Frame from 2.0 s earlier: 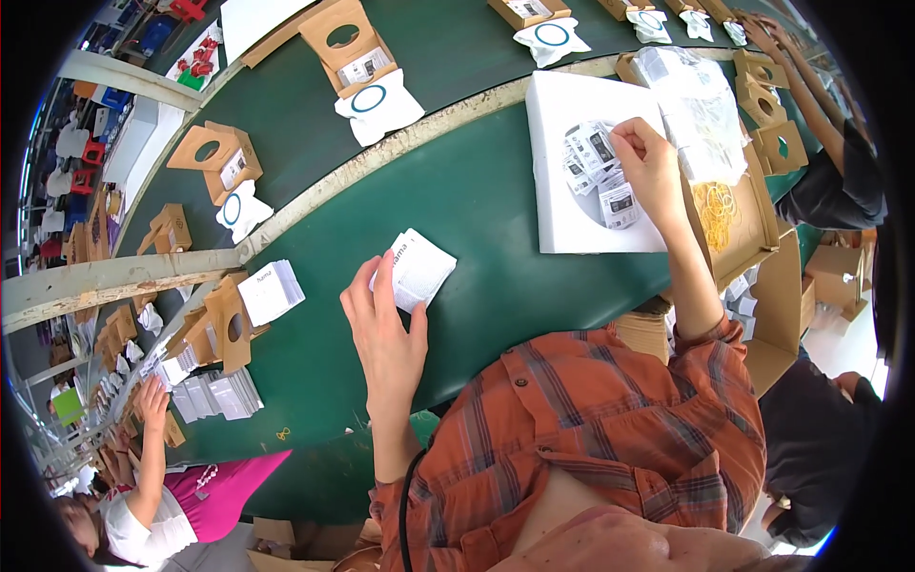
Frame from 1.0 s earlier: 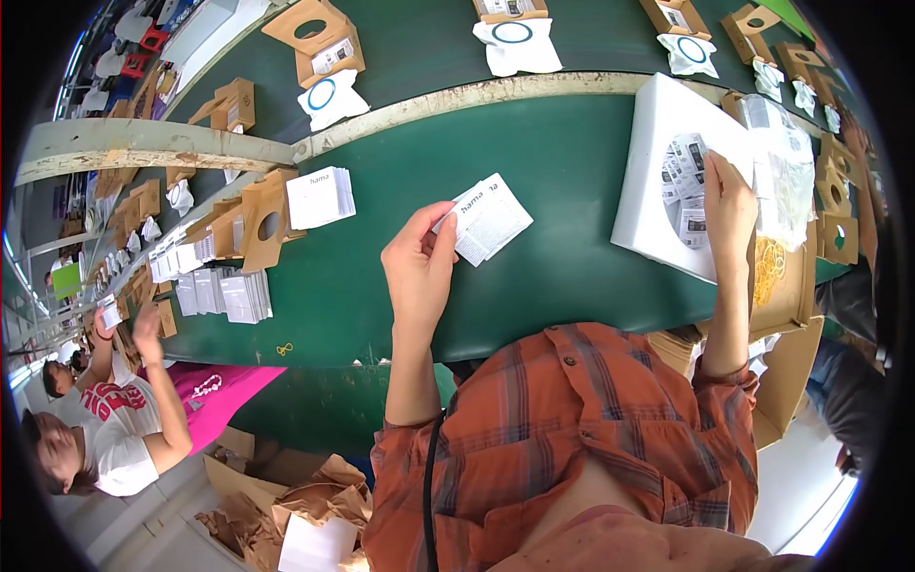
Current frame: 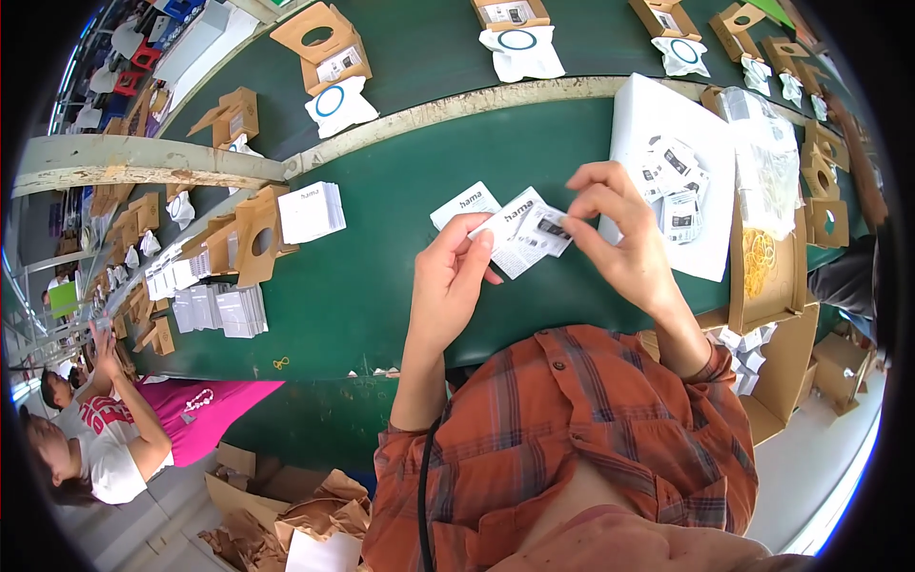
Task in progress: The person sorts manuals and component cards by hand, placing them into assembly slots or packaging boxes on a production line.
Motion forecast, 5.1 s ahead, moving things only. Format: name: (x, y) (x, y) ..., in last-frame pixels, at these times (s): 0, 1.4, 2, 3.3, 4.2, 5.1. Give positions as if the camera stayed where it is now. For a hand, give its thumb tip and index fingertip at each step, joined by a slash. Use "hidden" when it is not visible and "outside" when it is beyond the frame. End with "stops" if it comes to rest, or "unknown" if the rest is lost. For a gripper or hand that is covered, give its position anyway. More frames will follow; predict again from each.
white hama manual: (515, 233) (570, 235) (526, 229) (351, 154) (297, 81) (313, 73)
small printed component card: (548, 227) (563, 220) (527, 223) (350, 149) (298, 78) (313, 70)
left hand: (488, 234)/(498, 222) (516, 249)/(517, 238) (473, 236)/(477, 222) (347, 156)/(348, 151) (288, 96)/(283, 89) (297, 78)/(299, 76)
right hand: (575, 221)/(583, 217) (556, 235)/(564, 226) (680, 169)/(689, 156) (685, 160)/(686, 152) (686, 159)/(686, 156) (681, 163)/(681, 150)

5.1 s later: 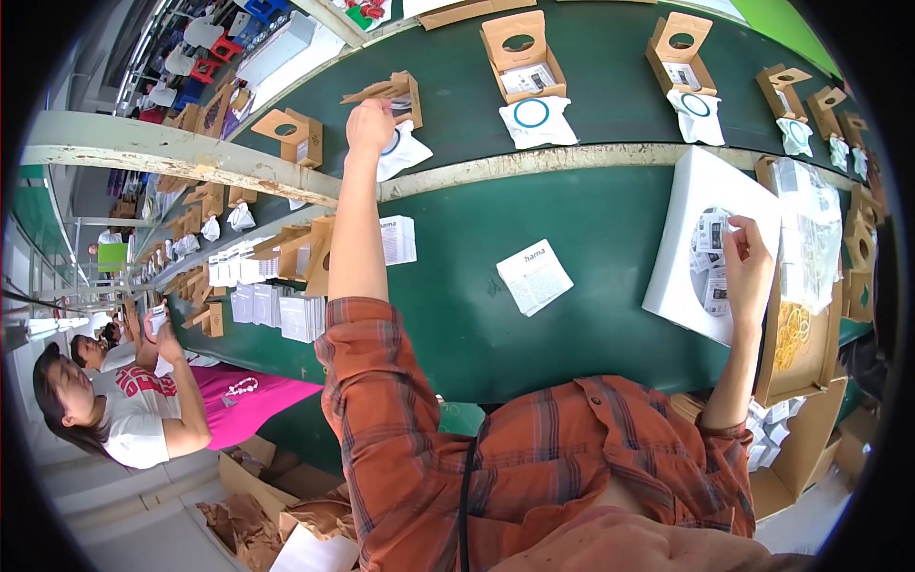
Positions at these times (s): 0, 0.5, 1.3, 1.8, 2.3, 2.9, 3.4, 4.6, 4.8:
white hama manual: (400, 106) (449, 92) (572, 74) stops
small printed component card: (400, 103) (451, 88) (577, 70) stops
white hama manual: (535, 277) (535, 277) (540, 277) (536, 277) (512, 281) (591, 274) (592, 277) (597, 292) (600, 287)
small printed component card: hidden hidden (714, 239) (729, 243) (712, 245) (598, 269) (600, 271) (606, 288) (608, 284)
left hand: (384, 108)/(386, 105) (407, 106)/(404, 102) (529, 305)/(515, 248) (521, 299)/(515, 263) (490, 288)/(482, 279) (566, 288)/(566, 272) (575, 286)/(574, 268) (583, 291)/(587, 270) (585, 289)/(590, 266)
right hand: (730, 236)/(732, 223) (730, 240)/(731, 231) (733, 243)/(735, 213) (745, 249)/(755, 215) (724, 253)/(726, 233) (621, 268)/(625, 269) (624, 271)/(626, 273) stops

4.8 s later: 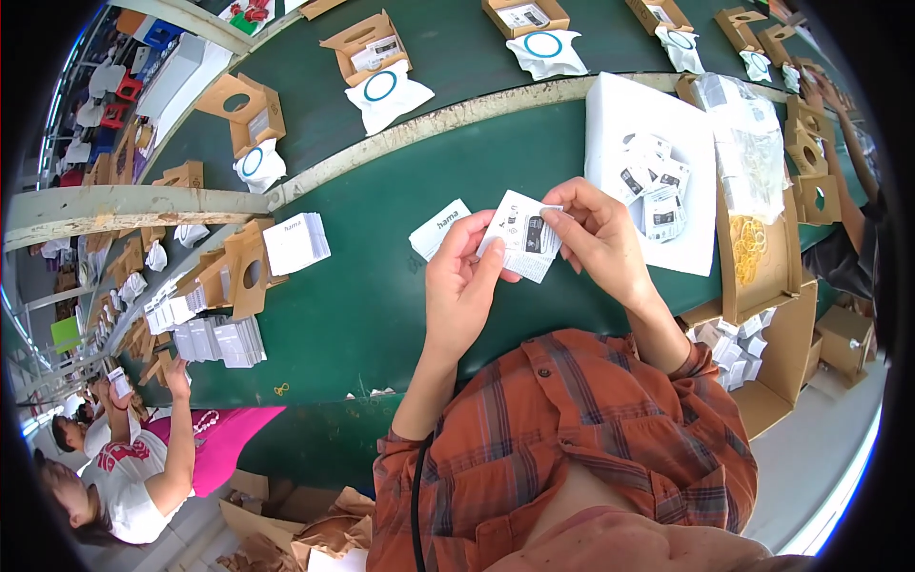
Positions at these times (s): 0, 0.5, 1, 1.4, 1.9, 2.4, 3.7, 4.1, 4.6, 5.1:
white hama manual: (520, 237) (516, 216) (509, 208) (458, 193) (418, 167) (396, 166) (285, 87) (317, 64) (330, 63) (369, 61)
small printed component card: (529, 232) (526, 217) (519, 210) (469, 192) (430, 165) (407, 165) (291, 85) (323, 63) (337, 64) (373, 60)
left hand: (504, 243)/(505, 217) (504, 237)/(498, 212) (477, 232)/(469, 216) (371, 224)/(364, 209) (334, 203)/(329, 194) (325, 204)/(320, 195) (298, 108)/(289, 103) (317, 83)/(310, 80) (331, 80)/(326, 76) (332, 81)/(333, 71)
right hand: (548, 218)/(546, 211) (542, 215)/(548, 207) (589, 184)/(595, 184) (628, 178)/(635, 162) (623, 177)/(628, 161) (624, 180)/(629, 164) (641, 163)/(644, 166) stops

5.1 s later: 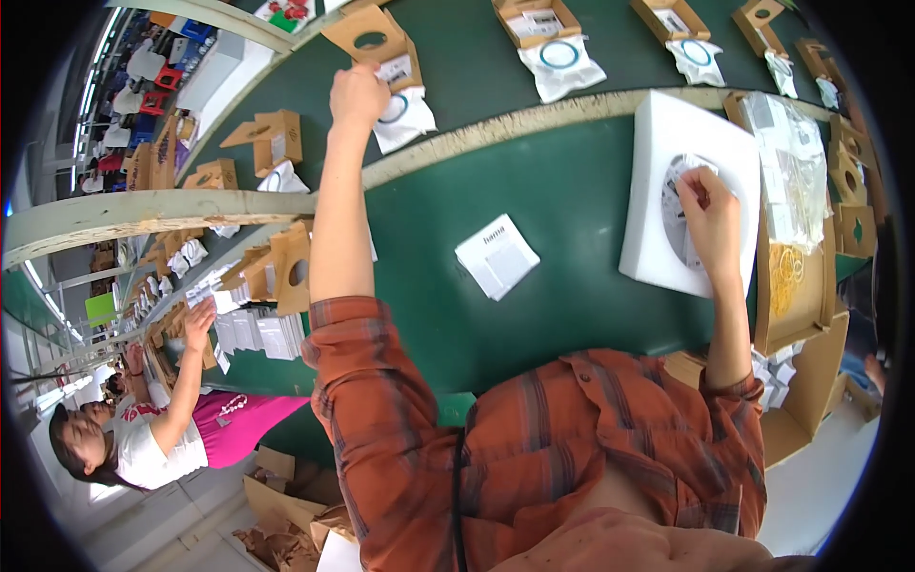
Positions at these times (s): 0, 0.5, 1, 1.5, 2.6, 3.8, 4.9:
white hama manual: (497, 256) (508, 257) (488, 260) (471, 271) (555, 263) (424, 206) (350, 99)
small printed component card: hidden (690, 188) (695, 203) (691, 198) (563, 293) (428, 209) (355, 96)
left hand: (379, 83)/(380, 71) (497, 289)/(484, 227) (473, 295)/(467, 241) (457, 275)/(452, 250) (540, 260)/(541, 230) (418, 215)/(415, 204) (359, 115)/(353, 108)
right hand: (684, 187)/(687, 187) (707, 174)/(705, 180) (703, 187)/(700, 192) (709, 181)/(706, 187) (590, 235)/(591, 235) (692, 209)/(694, 186) (694, 195)/(697, 189)

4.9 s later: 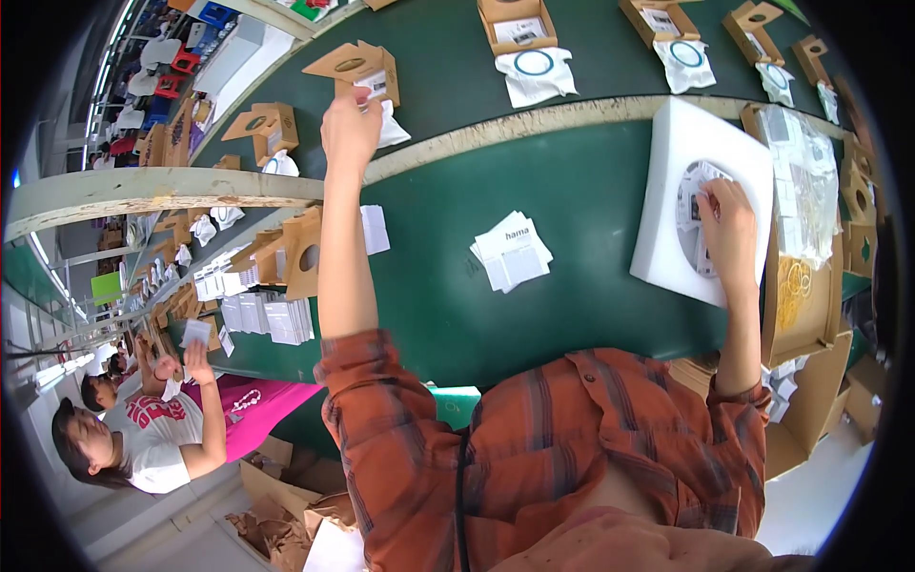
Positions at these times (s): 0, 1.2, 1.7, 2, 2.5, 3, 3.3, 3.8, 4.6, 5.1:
white hama manual: (370, 89) (395, 109) stops
small printed component card: (376, 86) (400, 106) stops
white hama manual: (510, 253) (503, 265) (496, 269) (496, 268) (494, 270) (491, 278) (488, 278) (527, 297) (472, 237) (335, 137)
small printed component card: hidden (702, 210) (696, 213) (698, 211) (661, 235) (550, 296) (534, 290) (526, 303) (474, 243) (339, 138)
left hand: (377, 106)/(371, 99) (499, 281)/(479, 234) (489, 273)/(474, 236) (488, 270)/(477, 240) (486, 262)/(477, 242) (476, 246)/(476, 240) (477, 254)/(476, 248) (517, 259)/(523, 237) (451, 237)/(456, 227) (336, 142)/(329, 128)
right hand: (705, 201)/(709, 195) (713, 191)/(717, 197) (712, 192)/(714, 195) (718, 193)/(720, 198) (698, 211)/(699, 214) (599, 255)/(602, 258) (583, 249)/(589, 251) (577, 242)/(580, 241) (704, 206)/(717, 184) (714, 200)/(722, 197)

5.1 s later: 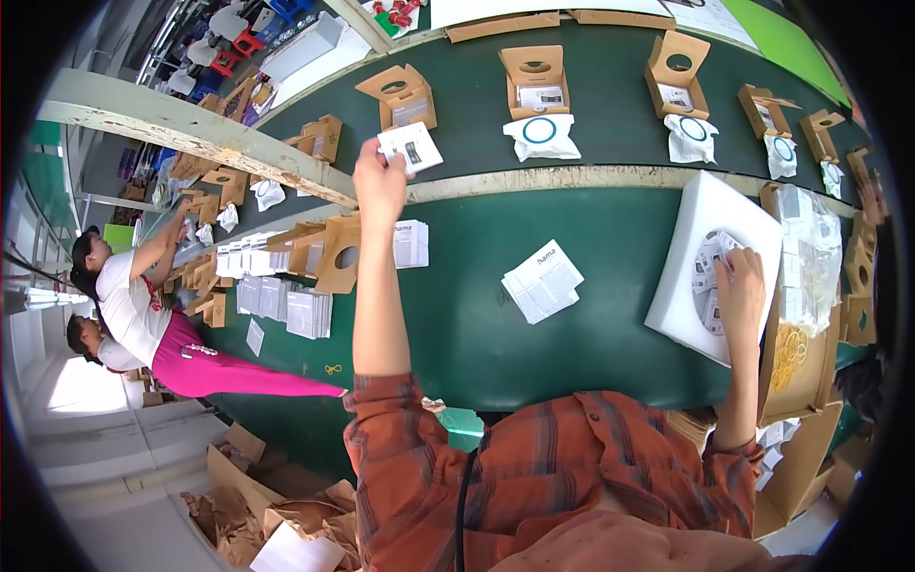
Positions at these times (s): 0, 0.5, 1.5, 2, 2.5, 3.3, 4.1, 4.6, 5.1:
white hama manual: (409, 149) (409, 111) (490, 95) stops
small printed component card: (410, 152) (415, 111) (492, 96) stops
white hama manual: (539, 290) (539, 290) (549, 289) (552, 294) (573, 301) (595, 292) (574, 280) (569, 280) (560, 275)
small printed component card: hidden hidden hidden (721, 272) (610, 306) (574, 294) (538, 273) (534, 274) (525, 271)
left hand: (400, 156)/(396, 142) (401, 109)/(395, 105) (539, 293)/(520, 235) (534, 306)/(531, 248) (544, 293)/(546, 270) (551, 298)/(553, 285) (515, 278)/(515, 266) (512, 279)/(515, 267) (505, 276)/(506, 265)
right hand: (725, 266)/(732, 264) (729, 263)/(736, 253) (738, 257)/(741, 256) (736, 267)/(733, 271) (616, 307)/(627, 303) (693, 271)/(705, 263) (708, 274)/(715, 266) (696, 272)/(714, 262) (706, 266)/(712, 266)

